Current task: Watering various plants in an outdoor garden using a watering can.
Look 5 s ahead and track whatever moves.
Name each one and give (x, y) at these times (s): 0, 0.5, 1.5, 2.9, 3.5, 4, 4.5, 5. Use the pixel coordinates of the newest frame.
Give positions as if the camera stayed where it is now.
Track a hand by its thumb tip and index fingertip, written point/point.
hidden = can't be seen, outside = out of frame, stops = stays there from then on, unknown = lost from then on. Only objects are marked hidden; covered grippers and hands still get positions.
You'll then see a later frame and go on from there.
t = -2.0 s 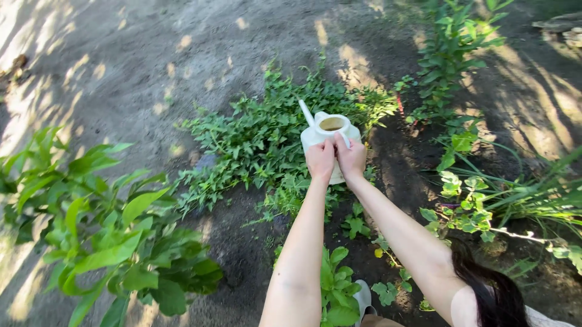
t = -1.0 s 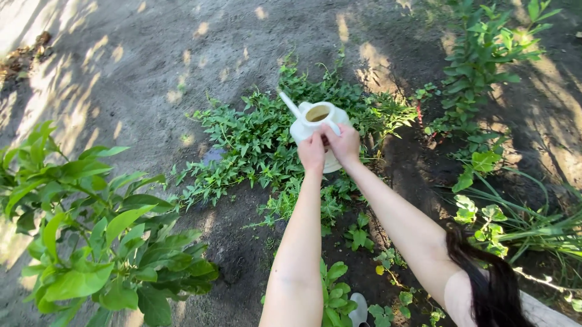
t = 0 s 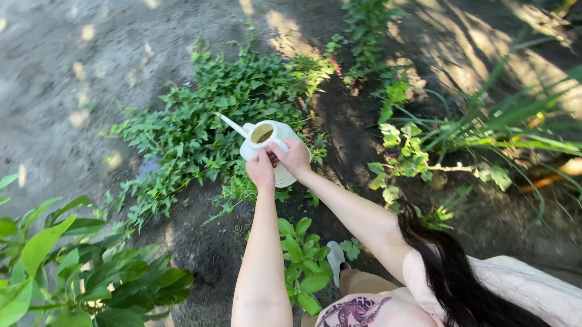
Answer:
white plastic watering can: (271, 150) (330, 160) (326, 226) (428, 87) (447, 77) (458, 113) outside (564, 169)
left hand: (260, 147)/(273, 149) (314, 154)/(324, 161) (321, 214)/(332, 218) (425, 89)/(431, 98) (439, 73)/(444, 87) (457, 109)/(454, 121) outside/(579, 172) (564, 165)/(557, 177)
right hand: (271, 143)/(274, 146) (326, 158)/(328, 164) (335, 220)/(336, 218) (440, 86)/(439, 94) (447, 72)/(452, 80) (472, 109)/(466, 118) outside (579, 168)/(571, 172)

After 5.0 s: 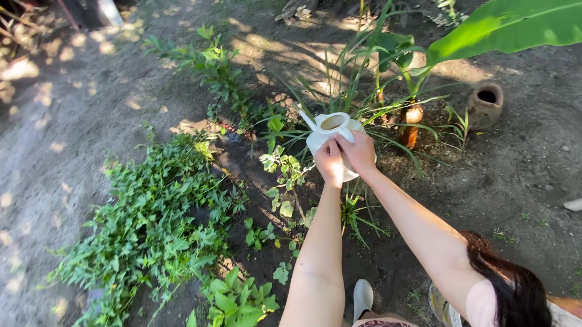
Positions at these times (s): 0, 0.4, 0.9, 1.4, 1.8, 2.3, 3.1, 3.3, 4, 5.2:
white plastic watering can: (335, 139) (334, 157) (389, 181) (360, 198) (423, 191) (420, 201) (371, 283) (347, 322) outside outside
left hand: (331, 137)/(339, 145) (330, 155)/(337, 163) (376, 180)/(382, 184) (349, 199)/(357, 201) (406, 189)/(415, 193) (398, 193)/(408, 192) (335, 282)/(348, 279) (310, 325)/(324, 319) outside outside
right hand: (335, 135)/(342, 138) (335, 153)/(341, 156) (378, 177)/(392, 185) (352, 196)/(367, 203) (413, 190)/(425, 193) (409, 196)/(420, 195) (343, 296)/(357, 284) outside outside outside

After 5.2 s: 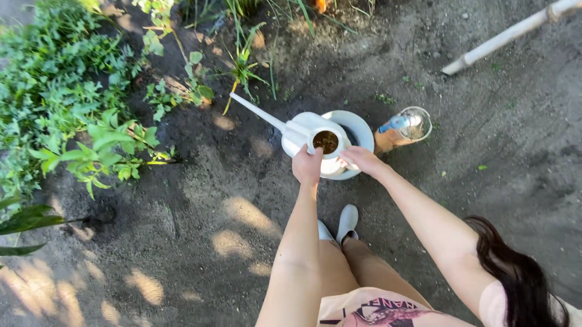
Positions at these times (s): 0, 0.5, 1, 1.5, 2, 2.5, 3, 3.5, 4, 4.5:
white plastic watering can: (313, 141) (332, 160) (347, 148) (346, 142) (348, 132) stops
left hand: (322, 148)/(314, 144) (343, 165)/(335, 166) (366, 158)/(349, 155) (390, 134)/(376, 124) (401, 127)/(389, 116) (399, 118)/(384, 128) (396, 126)/(382, 121) (369, 149)/(351, 148) stops
right hand: (341, 152)/(339, 157) (355, 165)/(357, 174) (374, 159)/(373, 166) (374, 152)/(370, 158) (372, 147)/(370, 142) (367, 157)/(367, 148) (372, 153)/(369, 147) (375, 145)/(378, 151) (373, 152)/(374, 151) (376, 152)/(375, 150)

